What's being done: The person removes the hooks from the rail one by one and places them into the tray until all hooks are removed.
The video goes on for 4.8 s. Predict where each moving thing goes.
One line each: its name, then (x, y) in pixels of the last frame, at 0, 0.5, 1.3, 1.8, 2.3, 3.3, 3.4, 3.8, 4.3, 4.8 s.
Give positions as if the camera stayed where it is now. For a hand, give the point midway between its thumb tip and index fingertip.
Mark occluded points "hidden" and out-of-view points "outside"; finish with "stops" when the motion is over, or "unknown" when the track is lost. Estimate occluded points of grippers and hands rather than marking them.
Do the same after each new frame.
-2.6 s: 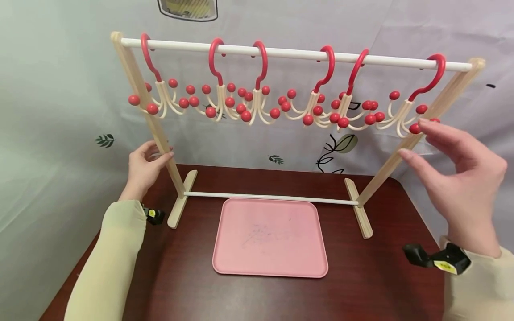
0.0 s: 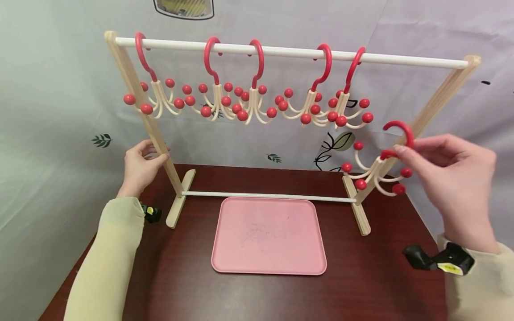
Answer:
cream multi-prong hanger with red hook: (378, 166) (323, 196) (269, 221) (256, 218) (240, 212) (237, 210) stops
right hand: (404, 148) (336, 185) (273, 209) (259, 205) (241, 200) (243, 197) (250, 197) (286, 198) (324, 183) (357, 164)

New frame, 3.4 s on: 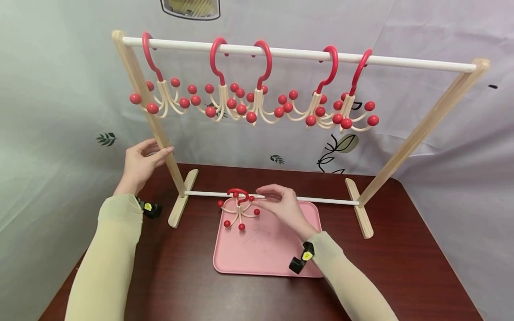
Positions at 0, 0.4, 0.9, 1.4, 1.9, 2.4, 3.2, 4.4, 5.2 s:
cream multi-prong hanger with red hook: (349, 101) (349, 101) (349, 101) (349, 101) (349, 101) (349, 101) (351, 100) (388, 96) (363, 155)
right hand: (253, 198) (289, 199) (328, 185) (362, 166) (373, 113) (357, 79) (359, 74) (414, 64) (379, 136)

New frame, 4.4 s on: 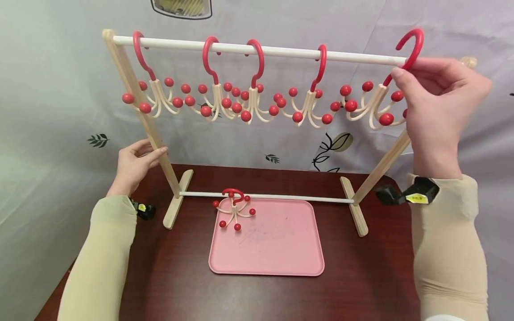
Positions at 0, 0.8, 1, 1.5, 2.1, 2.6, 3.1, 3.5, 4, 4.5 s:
cream multi-prong hanger with red hook: (380, 93) (356, 152) (340, 167) (306, 197) (277, 209) (265, 210) stops
right hand: (405, 61) (372, 132) (351, 150) (307, 184) (279, 198) (266, 201) (267, 202) (273, 190) (303, 165) (336, 139)

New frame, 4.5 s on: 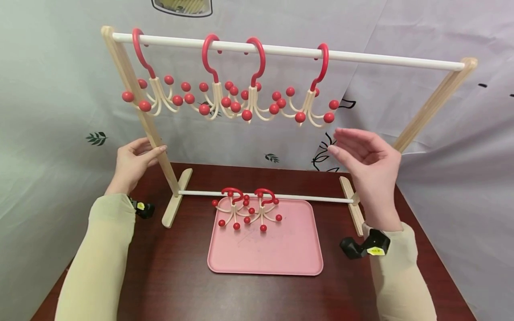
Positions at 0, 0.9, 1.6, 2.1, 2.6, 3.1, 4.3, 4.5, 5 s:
cream multi-prong hanger with red hook: (310, 95) (311, 95) (311, 95) (322, 90) (341, 88) (342, 112) (306, 200) (301, 206) (293, 212)
right hand: (335, 139) (319, 70) (325, 66) (338, 59) (365, 52) (363, 80) (309, 186) (304, 193) (296, 201)

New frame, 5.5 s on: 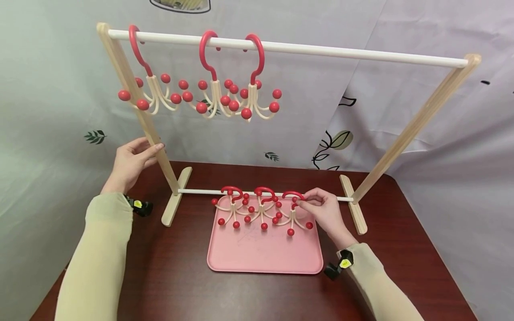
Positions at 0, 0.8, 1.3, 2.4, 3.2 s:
right hand: (298, 201) (302, 192) (301, 163) (255, 63) (258, 58)

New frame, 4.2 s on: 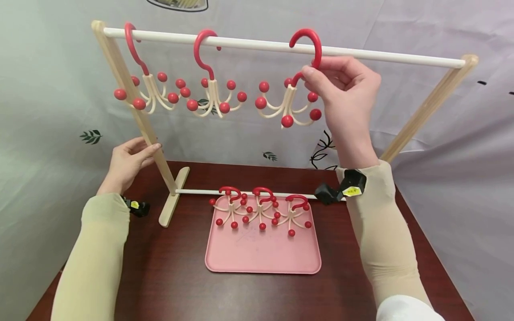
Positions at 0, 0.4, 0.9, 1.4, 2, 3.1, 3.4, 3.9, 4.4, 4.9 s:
cream multi-prong hanger with red hook: (290, 92) (284, 128) (268, 168) (247, 211) (232, 240) (228, 245) stops
right hand: (305, 62) (295, 104) (274, 155) (251, 200) (232, 234) (226, 238) (236, 210) (246, 150) (239, 103) (220, 67)

